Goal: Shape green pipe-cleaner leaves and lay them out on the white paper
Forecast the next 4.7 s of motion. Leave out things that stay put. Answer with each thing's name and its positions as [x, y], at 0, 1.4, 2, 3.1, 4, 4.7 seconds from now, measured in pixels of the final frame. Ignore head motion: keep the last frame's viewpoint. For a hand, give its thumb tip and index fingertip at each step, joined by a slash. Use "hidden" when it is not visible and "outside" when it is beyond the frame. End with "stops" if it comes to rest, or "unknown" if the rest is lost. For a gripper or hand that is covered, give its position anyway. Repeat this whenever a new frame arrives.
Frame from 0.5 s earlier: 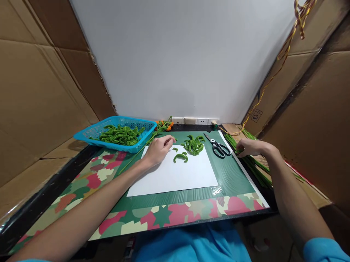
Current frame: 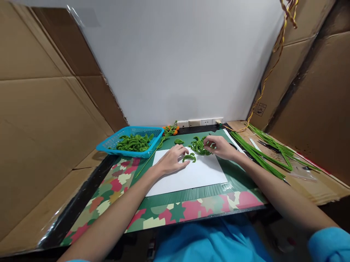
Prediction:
curved green pipe-cleaner leaf: [189, 157] [199, 160] [197, 164] [164, 161] [157, 176] [157, 176]
left hand: [189, 160]/[188, 155] [203, 164]/[203, 164] [201, 164]/[201, 166] [167, 162]/[170, 159] [181, 148]/[184, 147] [184, 148]/[188, 146]
right hand: [204, 146]/[204, 147] [213, 163]/[214, 160] [205, 155]/[209, 153] [200, 148]/[200, 149] [190, 160]/[187, 154] [206, 137]/[205, 136]

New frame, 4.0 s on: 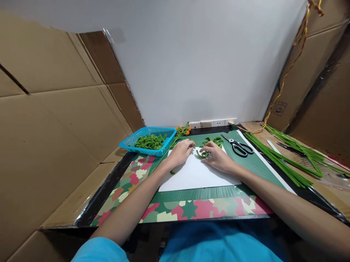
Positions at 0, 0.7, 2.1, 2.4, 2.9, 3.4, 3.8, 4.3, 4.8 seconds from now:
long green pipe-cleaner leaf: hidden [215, 131] [193, 168] [191, 172] stops
left hand: [193, 147]/[196, 146] [195, 147]/[200, 145] [188, 175]/[188, 177] [187, 158]/[188, 162] [193, 146]/[196, 147] [193, 151]/[196, 153] [192, 151]/[195, 152] [190, 151]/[194, 151] [186, 139]/[189, 138]
right hand: [201, 159]/[199, 153] [218, 136]/[217, 135] [195, 155]/[188, 155] [212, 143]/[208, 144] [212, 146]/[206, 143] [209, 147]/[208, 149] [215, 145]/[206, 149] [213, 149]/[212, 150] [212, 152]/[210, 154]

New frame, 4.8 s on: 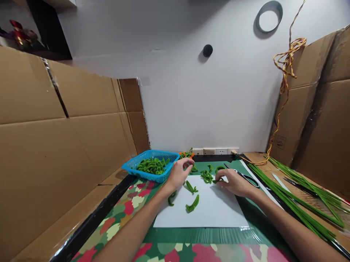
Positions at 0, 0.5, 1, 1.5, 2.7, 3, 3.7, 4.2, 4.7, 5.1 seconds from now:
green pipe-cleaner leaf: [217, 180] [211, 187] [211, 187] [213, 188] [217, 209] stops
green pipe-cleaner leaf: hidden hidden hidden hidden hidden [223, 177] [236, 205] [235, 211] stops
green pipe-cleaner leaf: hidden hidden [210, 177] [213, 179] [213, 185] [214, 187] [214, 187] [214, 187] [215, 186] [212, 189]
left hand: [192, 165]/[195, 164] [196, 164]/[198, 163] [205, 173]/[207, 172] [211, 178]/[212, 178] [216, 192]/[220, 197] [205, 181]/[209, 184] [206, 180]/[211, 182] [209, 182]/[214, 182] [203, 173]/[207, 172] [194, 168]/[198, 167]
right hand: [218, 182]/[216, 184] [214, 176]/[211, 179] [226, 175]/[223, 174] [225, 189]/[221, 192] [216, 180]/[214, 179] [219, 180]/[217, 181] [243, 210]/[245, 208] [224, 177]/[224, 180] [215, 180]/[213, 183] [212, 174]/[213, 175]

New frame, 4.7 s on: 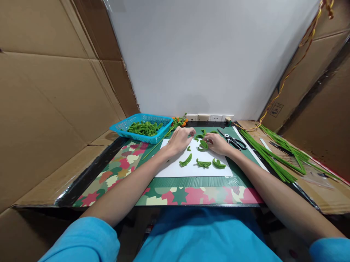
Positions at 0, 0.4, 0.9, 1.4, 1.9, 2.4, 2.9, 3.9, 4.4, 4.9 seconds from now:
curved green pipe-cleaner leaf: hidden [203, 136] [215, 143] [215, 148] stops
left hand: [192, 136]/[196, 136] [183, 131]/[188, 131] [179, 133]/[183, 134] [179, 133]/[183, 136] [179, 133]/[183, 135] [179, 134]/[183, 137] [177, 134]/[182, 136] [177, 133]/[183, 135] [184, 133]/[187, 135] [184, 134]/[186, 138]
right hand: [203, 143]/[201, 145] [200, 138]/[201, 139] [213, 142]/[216, 143] [204, 135]/[201, 136] [190, 134]/[189, 136] [190, 140]/[190, 142] [189, 133]/[186, 128] [185, 132]/[186, 130] [200, 132]/[203, 126] [198, 128]/[201, 128]

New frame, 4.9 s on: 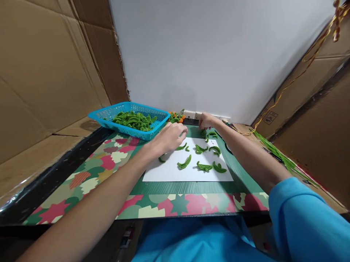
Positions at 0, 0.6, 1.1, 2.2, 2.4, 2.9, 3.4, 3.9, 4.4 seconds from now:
small green pipe-cleaner leaf: hidden hidden hidden hidden hidden hidden [218, 135] [211, 138] [227, 139]
small green pipe-cleaner leaf: [203, 132] [193, 129] stops
left hand: [185, 133]/[186, 137] [185, 133]/[186, 137] [185, 131]/[187, 134] [185, 135]/[186, 138] [185, 135]/[186, 139] [186, 135]/[186, 139] [164, 110]/[172, 111] [167, 115]/[173, 117] [171, 116]/[178, 118]
right hand: [196, 127]/[199, 127] [190, 128]/[192, 127] [211, 140]/[204, 140] [213, 132]/[212, 133] [212, 132]/[211, 132] [209, 131]/[209, 131] [215, 137]/[214, 139] [204, 143]/[205, 145] [226, 138]/[225, 135]

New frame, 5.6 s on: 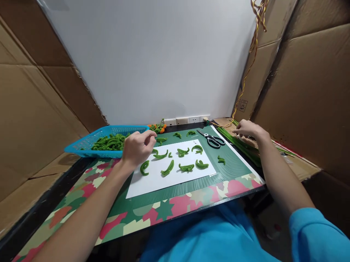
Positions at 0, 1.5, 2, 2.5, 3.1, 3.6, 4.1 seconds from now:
green pipe-cleaner leaf: [161, 156] [161, 156] [164, 159] [167, 160] stops
long straight green pipe cleaner: hidden hidden hidden hidden [232, 129] [236, 126] [241, 123]
left hand: [153, 137]/[156, 138] [148, 137]/[151, 137] [169, 156]/[167, 158] [170, 150]/[169, 152] [172, 150]/[173, 153] [159, 141]/[164, 141] [154, 149]/[157, 149]

